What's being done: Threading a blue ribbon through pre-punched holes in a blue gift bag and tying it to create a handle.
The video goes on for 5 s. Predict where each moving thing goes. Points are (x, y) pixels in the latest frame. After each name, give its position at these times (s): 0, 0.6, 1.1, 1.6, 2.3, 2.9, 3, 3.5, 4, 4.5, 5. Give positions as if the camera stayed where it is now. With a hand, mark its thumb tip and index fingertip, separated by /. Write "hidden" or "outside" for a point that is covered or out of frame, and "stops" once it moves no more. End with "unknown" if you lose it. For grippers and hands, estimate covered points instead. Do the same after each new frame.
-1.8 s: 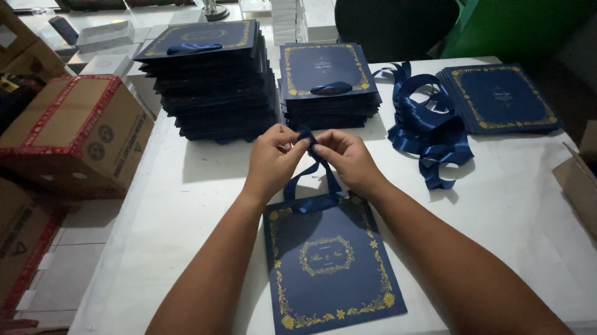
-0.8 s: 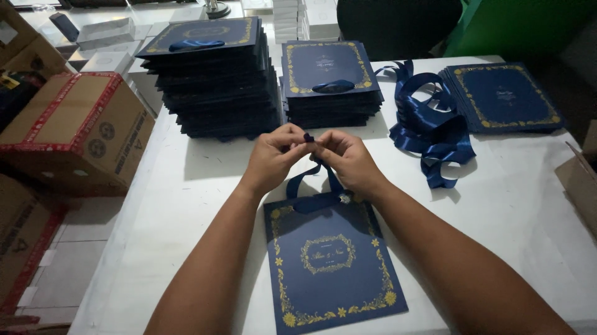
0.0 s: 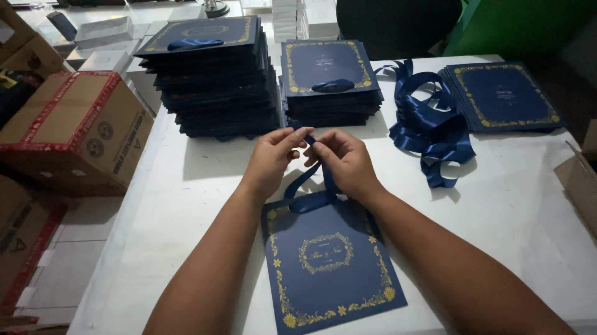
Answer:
navy gift bag with gold floral border: (331, 258) (328, 255) (335, 220) (326, 212) (309, 225) (319, 223) (319, 223) (322, 223) (326, 223) stops
blue satin ribbon: (312, 175) (314, 173) (306, 153) (314, 141) (306, 158) (308, 148) (312, 150) (315, 158) (315, 152) (325, 147) (324, 150)
left hand: (307, 130)/(309, 132) (291, 122)/(297, 121) (293, 124)/(295, 125) (308, 138)/(292, 118) (302, 169)/(293, 114) (307, 149)/(289, 88) (307, 147)/(289, 89) (315, 144)/(294, 91) (309, 137)/(284, 87) (318, 141)/(306, 118) (326, 142)/(325, 135)
right hand: (313, 146)/(307, 145) (315, 152)/(314, 148) (320, 152)/(320, 163) (317, 148)/(310, 140) (312, 166)/(312, 163) (317, 153)/(314, 150) (323, 151)/(313, 148) (320, 147)/(315, 152) (318, 146)/(312, 136) (333, 140)/(329, 136) (328, 144)/(325, 139)

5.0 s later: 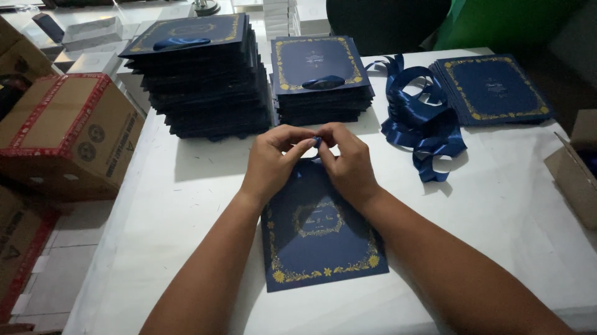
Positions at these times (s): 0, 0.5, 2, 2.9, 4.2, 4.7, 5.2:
navy gift bag with gold floral border: (322, 224) (318, 227) (318, 235) stops
blue satin ribbon: (315, 147) (311, 148) (318, 148) (313, 159) (314, 165) (313, 149) (309, 160)
left hand: (317, 139)/(317, 132) (308, 134)/(311, 135) (319, 152)/(324, 130) (314, 147)/(316, 146) (310, 160)/(312, 169) (311, 151)/(317, 153) (317, 144)/(317, 133)
right hand: (319, 141)/(317, 136) (317, 143)/(316, 140) (316, 135)/(319, 135) (321, 135)/(322, 128) (342, 112)/(342, 111) (326, 131)/(324, 127) (318, 138)/(314, 136)

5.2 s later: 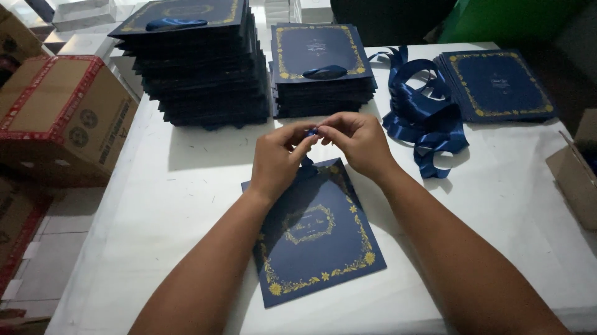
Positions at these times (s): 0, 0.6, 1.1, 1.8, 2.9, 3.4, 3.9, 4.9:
navy gift bag with gold floral border: (312, 230) (311, 231) (319, 222) (330, 228) (334, 196) (319, 175) (316, 167) (332, 137)
blue satin ribbon: (309, 152) (303, 154) (325, 148) (346, 135) (336, 224) (309, 157) (311, 165) (297, 119)
left hand: (318, 135)/(318, 124) (319, 139)/(316, 132) (306, 153)/(295, 155) (309, 176)/(304, 153) (294, 238)/(295, 257) (297, 211)/(291, 143) (300, 209)/(287, 163) (242, 129)/(258, 82)
right hand: (319, 129)/(315, 127) (320, 131)/(320, 134) (353, 101)/(348, 107) (367, 93)/(364, 78) (322, 264)/(355, 231) (339, 207)/(330, 148) (341, 202)/(332, 158) (374, 167)/(381, 168)

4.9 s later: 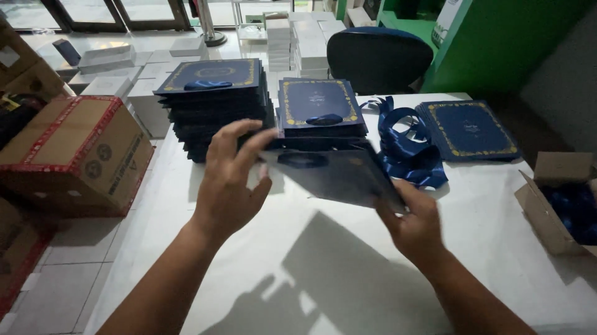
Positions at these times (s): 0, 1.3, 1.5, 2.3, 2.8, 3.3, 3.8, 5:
navy gift bag with gold floral border: (331, 174) (326, 242) stops
blue satin ribbon: hidden hidden hidden (431, 153) (375, 161) (338, 178) (344, 189) (376, 192)
left hand: (260, 168)/(275, 134) (343, 247)/(350, 204) (341, 247)/(349, 203) (341, 243)/(345, 197) (344, 222)/(330, 168) (300, 186)/(307, 181) (300, 199)/(299, 205) (315, 198)/(311, 181)
right hand: (365, 199)/(371, 199) (439, 154)/(458, 138) (445, 149)/(452, 128) (450, 139)/(447, 136) (377, 148)/(378, 144) (350, 188)/(349, 167) (384, 172)/(389, 169) (320, 198)/(318, 195)

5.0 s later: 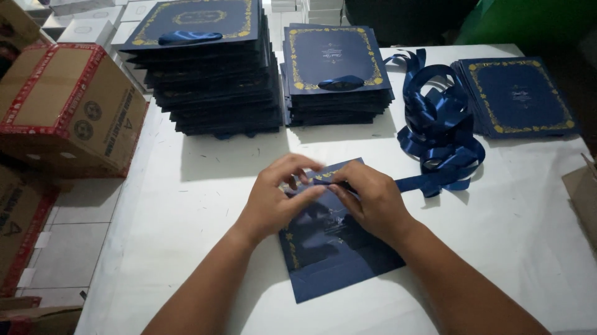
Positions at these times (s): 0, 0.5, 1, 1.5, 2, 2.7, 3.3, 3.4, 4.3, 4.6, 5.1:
navy gift bag with gold floral border: (338, 230) (338, 230) (338, 230) (338, 230) (338, 230) (338, 230) (338, 230) (338, 230) (326, 247) stops
blue satin ribbon: (403, 184) (401, 192) (405, 198) (406, 198) (404, 199) (404, 197) (405, 192) (411, 189) (402, 189) stops
left hand: (328, 190)/(323, 168) (324, 183)/(323, 180) (324, 188)/(327, 181) (322, 181)/(325, 177) (318, 190)/(324, 185) (317, 187)/(323, 181) (320, 185)/(321, 191) (328, 183)/(330, 189) (318, 191)/(324, 185) (315, 182)/(327, 182) (319, 190)/(327, 184)
right hand: (333, 185)/(330, 181) (328, 186)/(326, 182) (328, 185)/(325, 181) (331, 185)/(329, 180) (331, 190)/(322, 184) (328, 184)/(323, 182) (327, 188)/(325, 187) (333, 185)/(332, 183) (332, 191)/(339, 193) stops

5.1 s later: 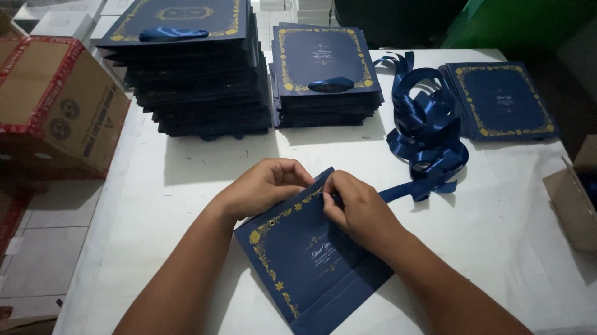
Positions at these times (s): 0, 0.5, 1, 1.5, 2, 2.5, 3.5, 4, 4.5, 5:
navy gift bag with gold floral border: (315, 251) (319, 255) (320, 255) (319, 256) (319, 253) (318, 252) (318, 254) (325, 258) stops
blue satin ribbon: (390, 194) (389, 194) (391, 193) (392, 194) (387, 195) (387, 195) (388, 195) (385, 191) (351, 195) (333, 193)
left hand: (309, 194)/(317, 188) (319, 200)/(319, 190) (317, 198)/(314, 189) (314, 196)/(314, 188) (315, 195)/(317, 186) (313, 194)/(315, 185) (315, 192)/(315, 183) (281, 157)/(279, 137) (300, 191)/(309, 187) (296, 174)/(289, 145)
right hand: (322, 193)/(327, 194) (323, 196)/(327, 199) (322, 193)/(326, 196) (324, 191)/(325, 192) (322, 191)/(325, 191) (321, 193)/(325, 194) (313, 193)/(317, 172) (311, 214)/(321, 177) (331, 191)/(333, 173) (317, 215)/(327, 169)

